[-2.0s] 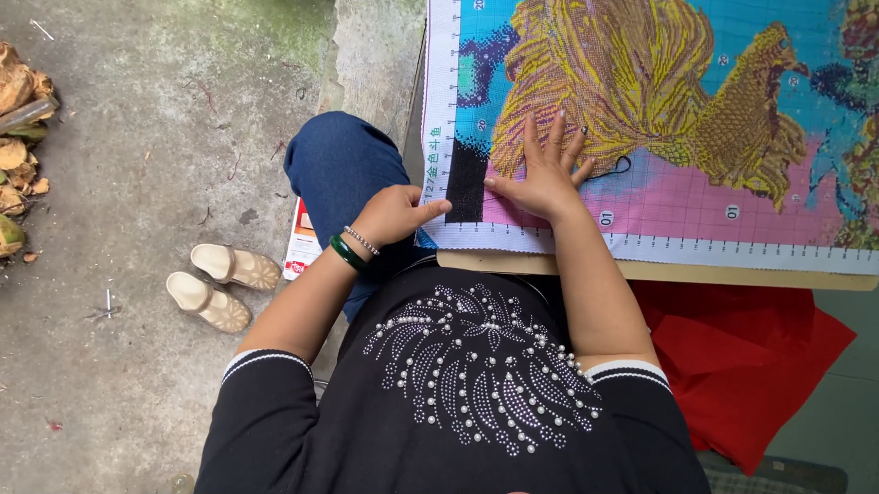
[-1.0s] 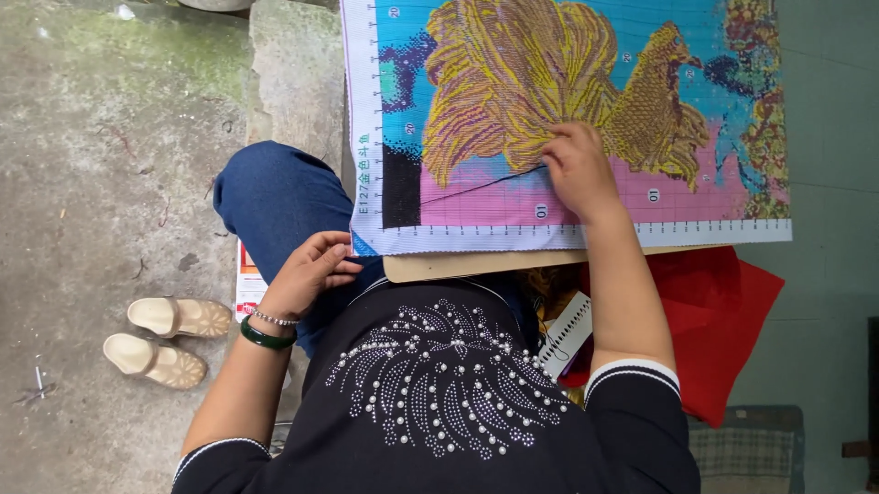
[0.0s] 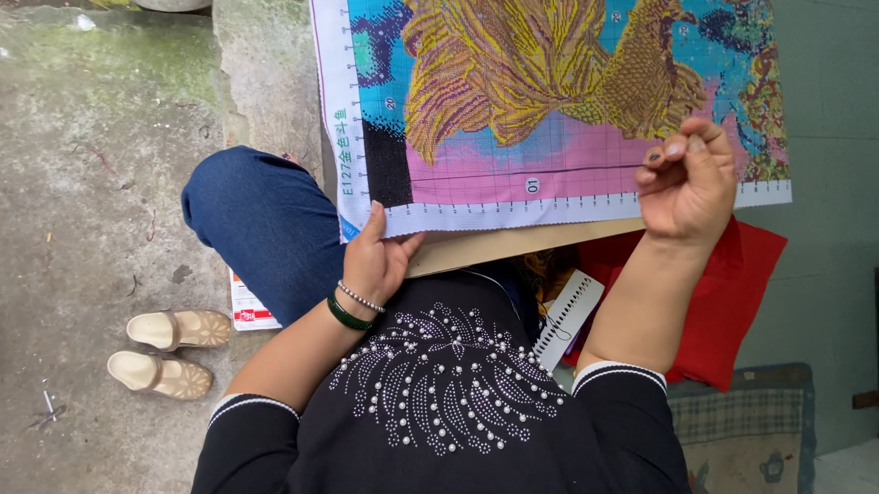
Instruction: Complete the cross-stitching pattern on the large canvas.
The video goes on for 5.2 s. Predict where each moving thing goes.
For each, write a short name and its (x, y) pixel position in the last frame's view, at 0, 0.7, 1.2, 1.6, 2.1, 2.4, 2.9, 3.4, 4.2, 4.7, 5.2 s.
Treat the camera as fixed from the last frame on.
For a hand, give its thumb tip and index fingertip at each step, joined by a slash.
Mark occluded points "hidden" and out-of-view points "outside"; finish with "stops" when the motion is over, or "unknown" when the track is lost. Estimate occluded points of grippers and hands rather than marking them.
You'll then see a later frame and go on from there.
goldfish cross-stitch canvas: (560, 69) (553, 81) (549, 85) (540, 89) (541, 91) (541, 93) (548, 92) (547, 94) (547, 90) (553, 88) (554, 87)
needle with black thread: (543, 173) (519, 181) (446, 178) (438, 184) (433, 187) (434, 188) (435, 187) (437, 189) (437, 186) (472, 178) (473, 150)
left hand: (378, 205)/(387, 194) (398, 245)/(408, 253) (384, 199)/(385, 193) (384, 186)/(383, 181) (386, 185)/(386, 181) (387, 187)/(388, 182) (393, 196)/(393, 190) (393, 197)/(395, 191) (393, 195)/(394, 190) (400, 184)/(396, 177) (388, 194)/(385, 182)
right hand: (686, 136)/(689, 129) (651, 156)/(649, 157) (425, 208)/(413, 197) (410, 212)/(402, 204) (409, 197)/(407, 192) (407, 197)/(406, 193) (406, 194)/(408, 191) (405, 196)/(409, 196) (398, 195)/(403, 191) (408, 184)/(398, 175) (592, 117)/(598, 118)

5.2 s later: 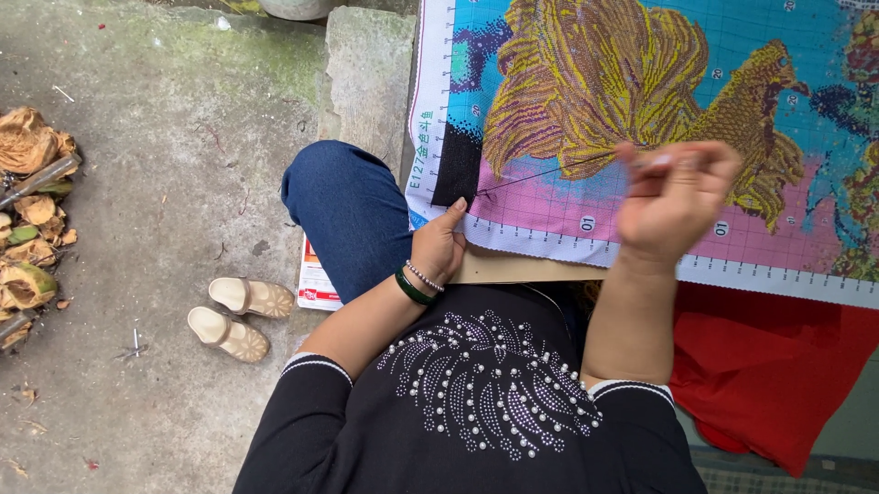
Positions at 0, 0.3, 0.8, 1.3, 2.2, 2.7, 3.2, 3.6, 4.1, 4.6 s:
needle with black thread: (556, 169) (595, 174) (520, 184) (521, 186) (523, 185) (523, 184) (522, 184) (488, 193) (534, 189) (521, 190)
right hand: (688, 149)/(696, 150) (767, 180)/(759, 178) (484, 209)/(481, 200) (484, 206)/(481, 201) (480, 201)/(480, 201) (484, 202)/(484, 197) (496, 190)/(488, 186) (536, 182)/(530, 179) (621, 161)/(624, 161) (481, 205)/(478, 198)

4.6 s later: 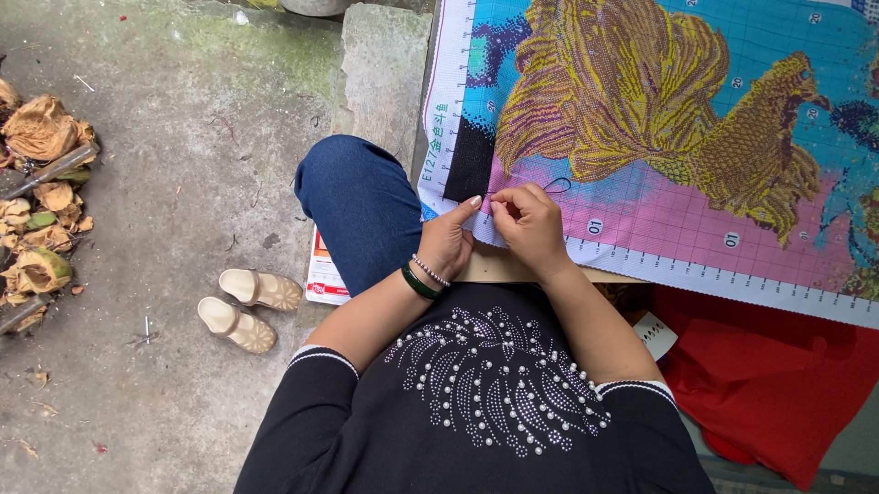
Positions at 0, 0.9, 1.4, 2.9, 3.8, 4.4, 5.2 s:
needle with black thread: (536, 189) (537, 190) (557, 184) (529, 199) (524, 202) (499, 201) (516, 197)
right hand: (495, 204)/(493, 196) (495, 197)/(494, 198) (488, 192)/(481, 185) (500, 208)/(499, 202) (488, 203)/(501, 197) (509, 189)/(504, 194) (498, 223)/(491, 217)

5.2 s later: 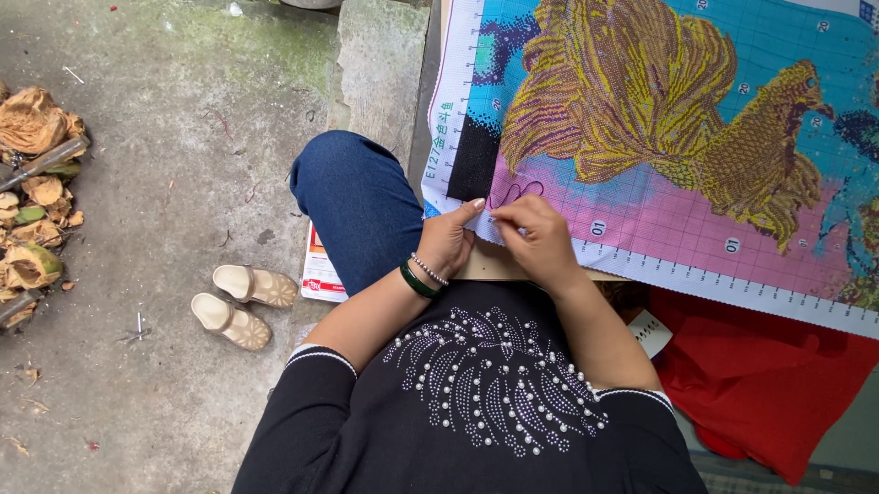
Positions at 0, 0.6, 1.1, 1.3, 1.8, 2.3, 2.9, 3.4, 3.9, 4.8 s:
needle with black thread: (516, 193) (511, 195) (495, 201) (495, 199) (499, 197) (558, 182) (519, 185) (519, 185) (518, 182) (594, 179)
right hand: (498, 220)/(490, 214) (498, 205)/(495, 200) (495, 200)/(494, 200) (495, 200)/(497, 193) (536, 169)/(543, 172) (683, 161)/(678, 158) (499, 208)/(494, 203) (498, 203)/(496, 202) (500, 201)/(497, 191) (775, 178)/(765, 175)

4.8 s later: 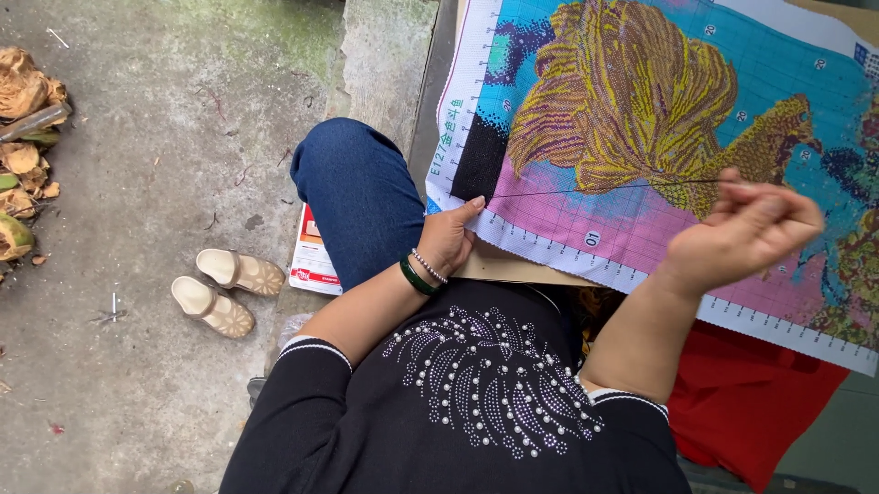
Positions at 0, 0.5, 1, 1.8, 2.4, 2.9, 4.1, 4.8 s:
needle with black thread: (604, 187) (525, 184) (527, 185) (520, 184) (530, 184) (514, 190) (515, 196) (501, 206)
right hand: (783, 198)/(774, 195) (499, 210)/(497, 203) (500, 208)/(499, 204) (498, 202)/(504, 191) (650, 164)/(653, 169) (544, 194)/(537, 188) (497, 212)/(494, 208) (519, 194)/(511, 192)

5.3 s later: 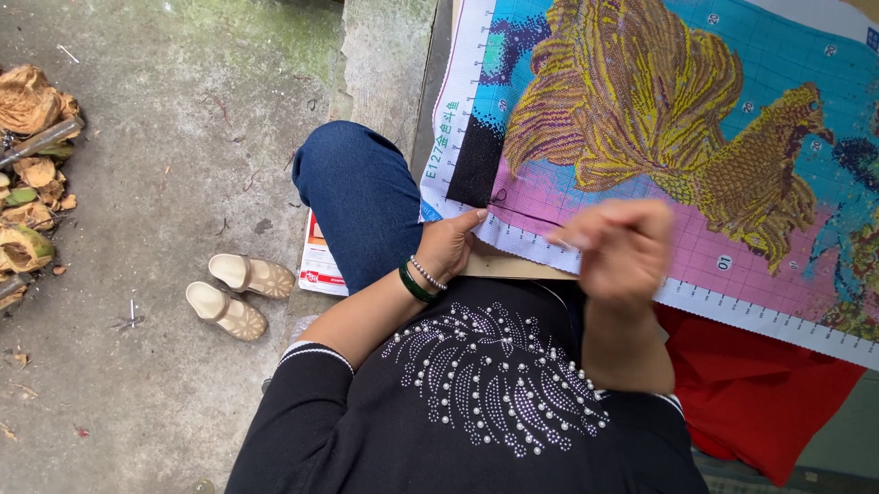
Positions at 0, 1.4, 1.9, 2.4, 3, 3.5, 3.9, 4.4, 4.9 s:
goldfish cross-stitch canvas: (679, 143) (716, 103) (712, 95) (712, 95) (712, 95) (712, 95) (712, 95) (702, 112) (707, 116)
needle with black thread: (522, 214) (599, 196) (630, 186) (609, 180) (600, 176) (595, 179) (592, 185) (587, 194) (592, 194)
left hand: (491, 206)/(484, 196) (523, 209)/(531, 133) (446, 241)/(443, 193) (412, 233)/(406, 205) (408, 233)/(402, 206) (408, 234)/(402, 209) (416, 232)/(410, 207) (474, 213)/(455, 215) (514, 207)/(514, 210)
right hand: (611, 223)/(609, 223) (699, 161)/(690, 161) (701, 159)/(696, 158) (655, 207)/(650, 204) (638, 202)/(635, 197) (635, 203)/(631, 200) (635, 210)/(630, 205) (580, 208)/(575, 204) (598, 207)/(597, 204)

